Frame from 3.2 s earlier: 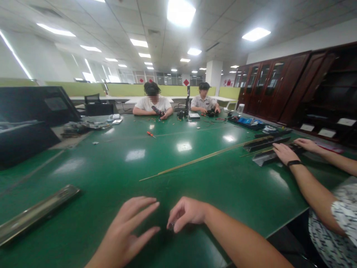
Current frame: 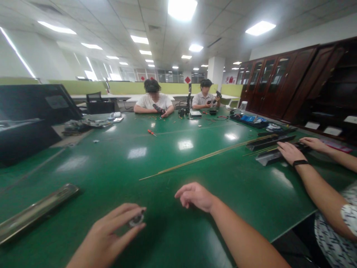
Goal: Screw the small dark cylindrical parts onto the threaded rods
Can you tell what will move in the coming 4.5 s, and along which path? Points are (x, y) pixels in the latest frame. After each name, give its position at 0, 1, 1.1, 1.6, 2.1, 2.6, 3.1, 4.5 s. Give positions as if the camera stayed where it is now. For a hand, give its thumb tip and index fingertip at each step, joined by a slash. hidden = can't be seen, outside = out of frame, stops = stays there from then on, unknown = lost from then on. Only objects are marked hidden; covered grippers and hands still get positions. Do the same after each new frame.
dark cylindrical part with silver band and threaded rod: (137, 219) (166, 224) (167, 223) (169, 227) (169, 225) (169, 224) (169, 223) (167, 218)
left hand: (142, 227)/(145, 214) (168, 229)/(172, 221) (169, 231)/(172, 223) (171, 235)/(177, 210) (173, 230)/(172, 226) (173, 230)/(171, 227) (172, 228)/(170, 225) (170, 222)/(167, 221)
right hand: (181, 196)/(175, 198) (179, 212)/(177, 209) (178, 218)/(177, 214) (177, 228)/(175, 225) (177, 229)/(177, 224) (178, 228)/(178, 224) (178, 227)/(179, 222) (183, 218)/(184, 214)

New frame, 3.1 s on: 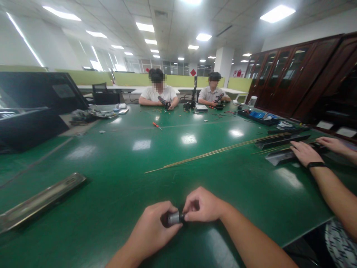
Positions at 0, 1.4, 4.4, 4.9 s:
right hand: (183, 223)/(184, 217) (189, 214)/(190, 210) (216, 261)/(201, 243) (215, 261)/(201, 243)

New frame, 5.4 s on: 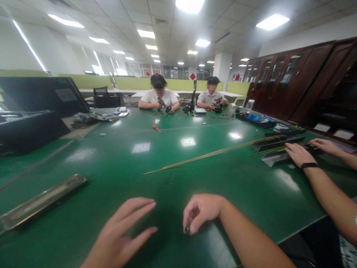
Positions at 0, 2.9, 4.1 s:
dark cylindrical part with silver band and threaded rod: hidden (113, 216) (177, 226)
left hand: (149, 228)/(152, 207) (135, 222)/(135, 212) (178, 234)/(185, 220)
right hand: (194, 239)/(184, 233) (183, 210)/(178, 207) (185, 223)/(186, 220)

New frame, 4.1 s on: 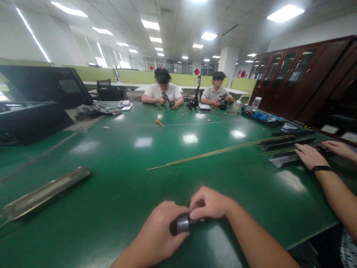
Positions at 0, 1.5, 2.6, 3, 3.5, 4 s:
dark cylindrical part with silver band and threaded rod: (182, 224) (180, 215) (180, 215) (179, 214) (178, 214) (177, 212)
left hand: (182, 232)/(190, 219) (183, 220)/(187, 211) (182, 221)/(186, 211) (181, 221)/(185, 210) (181, 219)/(184, 208) (179, 216)/(183, 206)
right hand: (190, 221)/(190, 218) (192, 222)/(192, 216) (194, 222)/(194, 216) (194, 221)/(195, 215) (196, 219)/(196, 214) (197, 218)/(198, 212)

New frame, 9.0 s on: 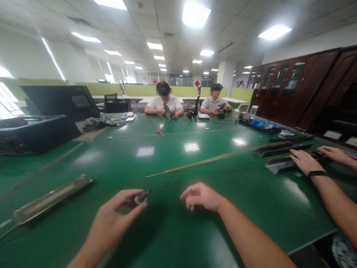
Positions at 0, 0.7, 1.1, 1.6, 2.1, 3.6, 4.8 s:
dark cylindrical part with silver band and threaded rod: (141, 197) (166, 227) (166, 221) (168, 223) (170, 230) (168, 227) (166, 222)
left hand: (146, 204)/(142, 194) (170, 232)/(175, 225) (167, 229)/(171, 211) (169, 229)/(173, 209) (172, 233)/(174, 229) (170, 227)/(172, 223) (167, 224)/(171, 219)
right hand: (185, 204)/(180, 201) (182, 211)/(181, 212) (182, 232)/(177, 215) (181, 230)/(177, 221) (178, 236)/(179, 231) (180, 230)/(181, 228) (182, 225)/(185, 222)

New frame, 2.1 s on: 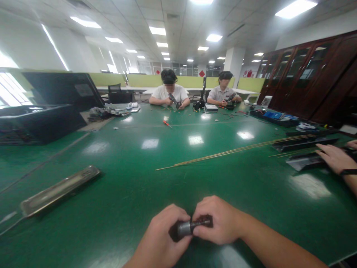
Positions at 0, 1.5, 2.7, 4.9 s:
dark cylindrical part with silver band and threaded rod: (185, 229) (183, 226) (180, 221) hidden
left hand: (187, 232)/(189, 228) (185, 226)/(188, 222) (182, 223)/(186, 217) unknown
right hand: (194, 236)/(194, 230) (196, 230)/(197, 227) (198, 224)/(201, 221) (199, 231)/(200, 223)

